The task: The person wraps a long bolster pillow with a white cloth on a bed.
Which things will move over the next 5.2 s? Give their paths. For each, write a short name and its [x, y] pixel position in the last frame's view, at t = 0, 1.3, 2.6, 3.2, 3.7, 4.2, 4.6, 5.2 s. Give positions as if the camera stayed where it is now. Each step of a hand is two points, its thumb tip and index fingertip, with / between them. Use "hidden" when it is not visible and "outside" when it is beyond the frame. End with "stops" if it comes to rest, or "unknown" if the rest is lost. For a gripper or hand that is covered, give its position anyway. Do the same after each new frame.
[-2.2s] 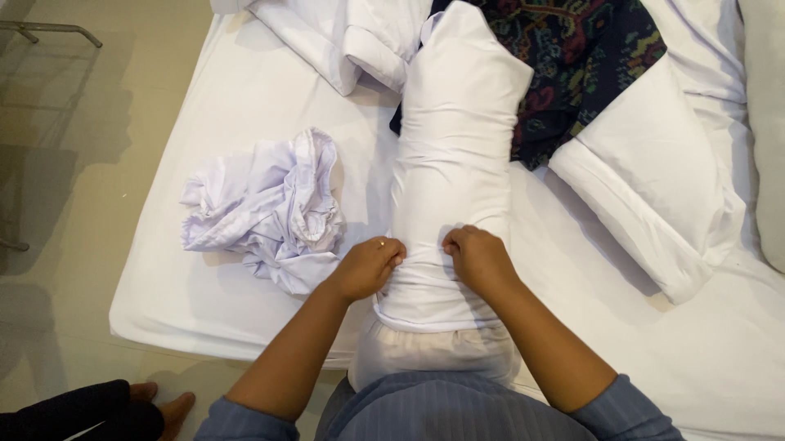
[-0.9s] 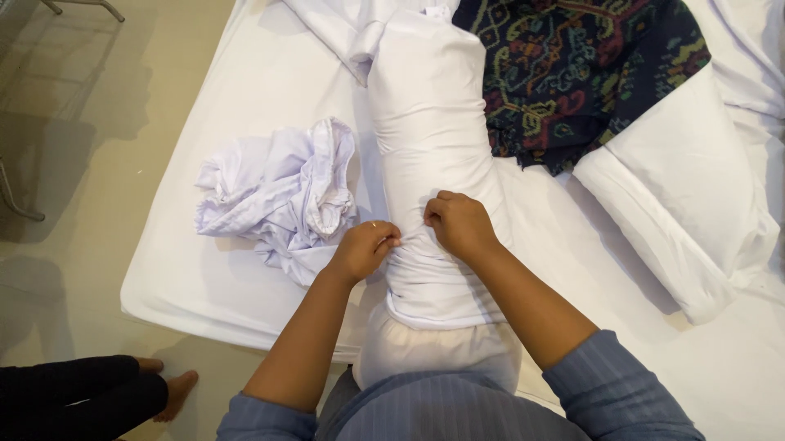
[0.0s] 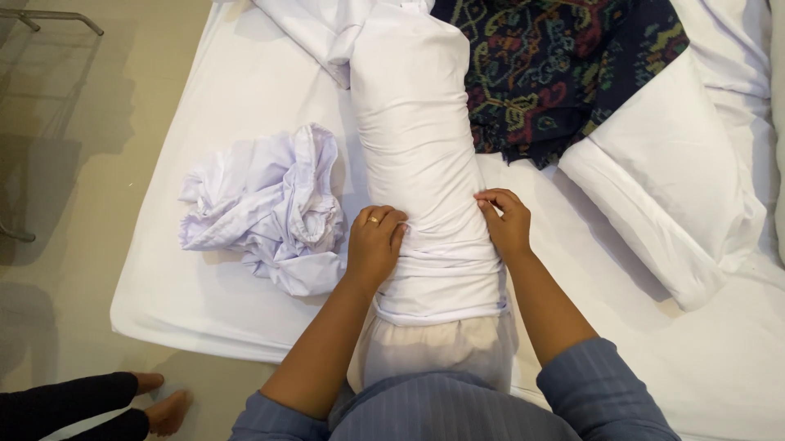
long cream bolster pillow: [438, 343] [431, 345] [448, 316] [448, 291] [451, 302] [453, 283] [458, 283] [460, 293]
white bolster cover: [423, 172] [428, 198] [476, 131] [466, 133] [479, 138] [476, 126] [477, 133] [481, 147]
left hand: [402, 225]/[404, 216] [388, 278]/[374, 245] [395, 242]/[376, 206] [420, 345]/[370, 276] [404, 395]/[379, 324] [369, 283]/[378, 269] [403, 212]/[406, 197] [399, 221]/[406, 217]
right hand: [482, 200]/[477, 193] [492, 283]/[502, 253] [527, 283]/[545, 256] [487, 336]/[513, 302] [455, 390]/[487, 339] [533, 306]/[534, 290] [531, 230]/[534, 217] [536, 274]/[534, 275]

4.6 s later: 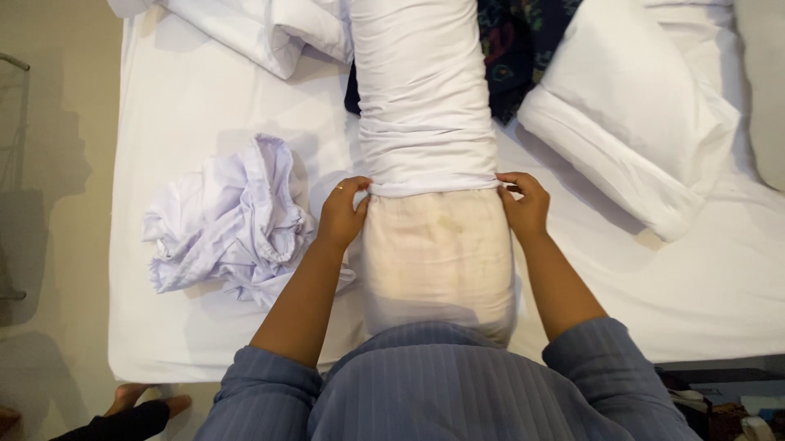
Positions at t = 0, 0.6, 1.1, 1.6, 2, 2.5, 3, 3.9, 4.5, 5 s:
long cream bolster pillow: [438, 255] [441, 264] [448, 267] [444, 283] [434, 292] [443, 266] [445, 271] [447, 280] [451, 265] [448, 274]
white bolster cover: [423, 96] [431, 110] [442, 113] [443, 129] [423, 143] [427, 135] [434, 142] [440, 155] [445, 134] [443, 144]
left hand: [366, 197]/[364, 180] [362, 207]/[368, 202] [381, 212]/[380, 203] [406, 225]/[409, 215] [383, 262]/[386, 255] [359, 215]/[364, 192] [377, 219]/[376, 209] [406, 287]/[412, 272] [517, 310]/[536, 274] [487, 296]/[487, 262]
right hand: [500, 186]/[501, 173] [514, 229]/[512, 230] [527, 218]/[526, 213] [501, 251]/[491, 249] [480, 255]/[470, 253] [360, 290]/[353, 267] [393, 292]/[397, 270] [455, 294]/[445, 281] [518, 203]/[518, 193] [521, 225]/[517, 223]

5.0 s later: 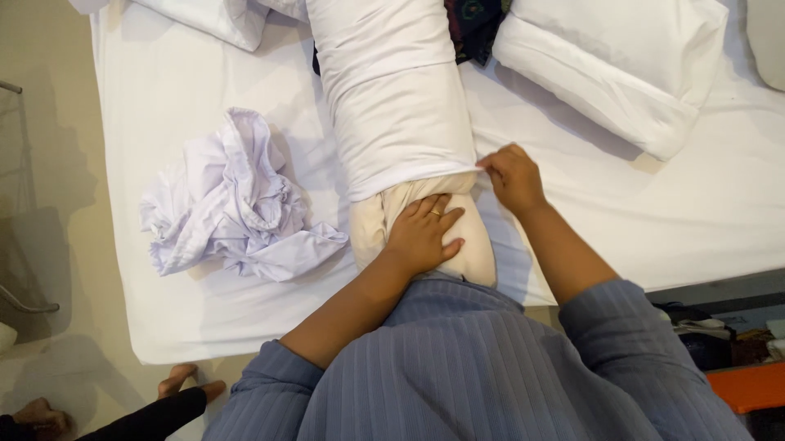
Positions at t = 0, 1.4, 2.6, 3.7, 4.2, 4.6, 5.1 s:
long cream bolster pillow: [423, 227] [411, 260] [416, 249] [442, 371] [432, 283] [423, 236] [415, 233]
white bolster cover: [395, 96] [377, 88] [372, 68] [394, 171] [417, 243] [416, 215] [407, 208]
left hand: [461, 240]/[458, 208] [387, 253]/[382, 243] [366, 216]/[364, 217] [391, 342]/[352, 282] [423, 398]/[395, 363] [419, 366]/[387, 325] [366, 319]/[365, 319]
right hand: [486, 165]/[481, 163] [458, 224]/[445, 222] [457, 166]/[458, 168] [476, 309]/[502, 255] [493, 377]/[515, 339] [477, 356]/[498, 320] [531, 301]/[525, 298]

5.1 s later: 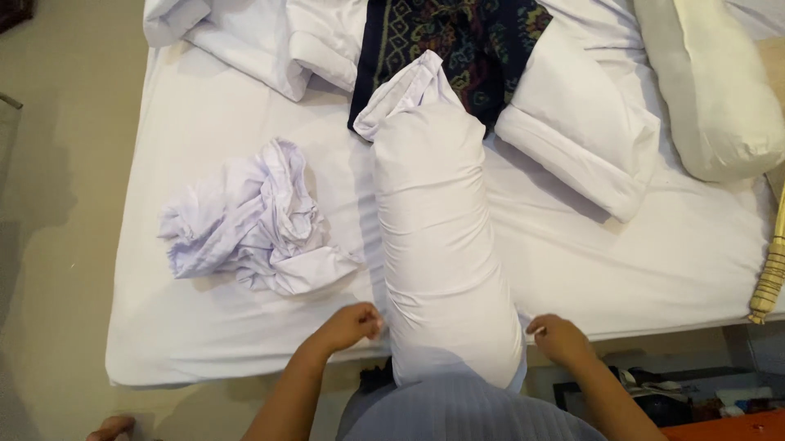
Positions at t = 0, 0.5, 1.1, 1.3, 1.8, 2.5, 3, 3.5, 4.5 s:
long cream bolster pillow: [442, 251] [435, 232] [433, 227] [440, 230] [443, 219] [436, 218] [439, 210] stops
white bolster cover: [438, 227] [432, 205] [432, 201] [442, 204] [440, 193] [433, 194] [438, 191] [442, 190] [444, 196]
left hand: [380, 325]/[378, 326] [383, 212]/[381, 193] [371, 201]/[373, 200] [386, 204]/[387, 203] [412, 218]/[412, 217] [419, 150]/[419, 145] [424, 158]/[425, 152] [434, 170]/[434, 166] [447, 165]/[448, 157]
right hand: [538, 336]/[532, 333] [477, 196]/[478, 192] [483, 225]/[481, 228] [486, 243]/[486, 240] [486, 198]/[488, 190] [452, 154]/[452, 156] [460, 177]/[456, 172] [466, 148]/[460, 135] [473, 132]/[470, 126]

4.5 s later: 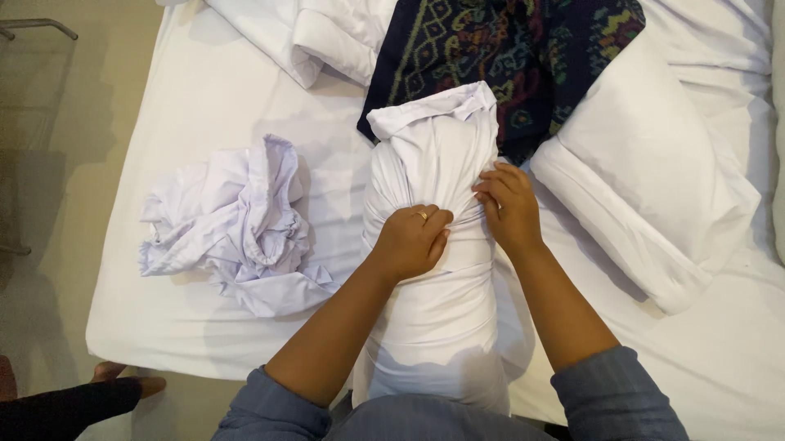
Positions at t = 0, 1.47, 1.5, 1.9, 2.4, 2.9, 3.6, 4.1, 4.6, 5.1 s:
long cream bolster pillow: [435, 276] [433, 264] [433, 265] [429, 266] [423, 320] [375, 351] [421, 385] [476, 325] [465, 304] [462, 280]
white bolster cover: [442, 251] [435, 246] [435, 246] [429, 248] [423, 300] [369, 324] [447, 319] [493, 281] [468, 283] [464, 267]
left hand: [444, 231]/[446, 224] [368, 238]/[372, 239] [369, 240]/[374, 242] [351, 315]/[362, 312] [372, 382]/[358, 342] outside/[372, 424] outside outside [438, 415]/[472, 412] [441, 370]/[454, 344]
right hand: [481, 192]/[477, 187] [486, 267]/[481, 259] [485, 269]/[481, 261] [500, 343]/[495, 323] [454, 416]/[491, 374] [450, 391]/[446, 361] [446, 430]/[474, 382] [497, 389]/[515, 373] [479, 402]/[518, 358] [488, 402]/[512, 354]

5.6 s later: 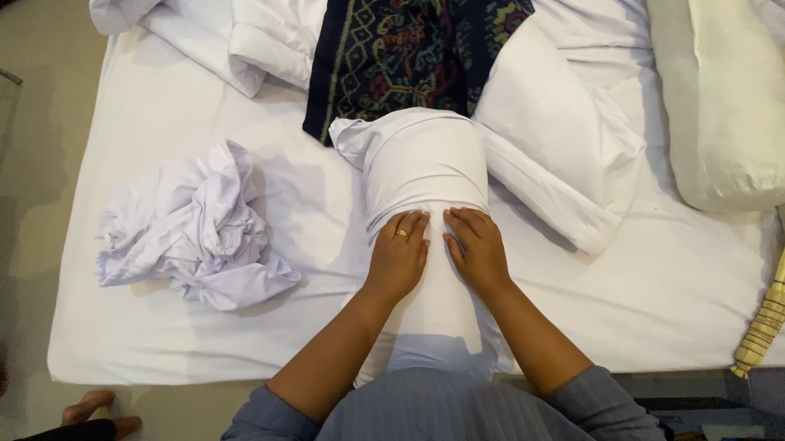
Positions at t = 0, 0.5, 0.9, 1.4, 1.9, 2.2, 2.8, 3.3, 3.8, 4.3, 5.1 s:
long cream bolster pillow: [432, 251] [436, 244] [441, 235] [436, 246] [438, 248] [440, 251] [431, 245] [429, 249] [431, 259] [432, 251] [424, 256]
white bolster cover: [432, 239] [436, 226] [441, 217] [436, 227] [438, 230] [441, 232] [431, 226] [430, 230] [431, 235] [434, 233] [426, 238]
left hand: [426, 241]/[426, 213] [426, 247]/[427, 245] [439, 274]/[436, 272] [442, 214]/[436, 192] [439, 213]/[438, 203] [449, 238]/[441, 237] [443, 221]/[452, 203] [442, 198]/[441, 180] [440, 226]/[438, 226] [435, 224]/[434, 221] [419, 210]/[419, 203]
right hand: [447, 235]/[445, 212] [453, 257]/[452, 254] [457, 299]/[455, 299] [469, 208]/[466, 195] [467, 229]/[466, 226] [474, 218]/[472, 213] [456, 265]/[450, 260] [459, 262]/[453, 255] [482, 203]/[474, 186] [469, 213]/[463, 209] [465, 244]/[461, 239]

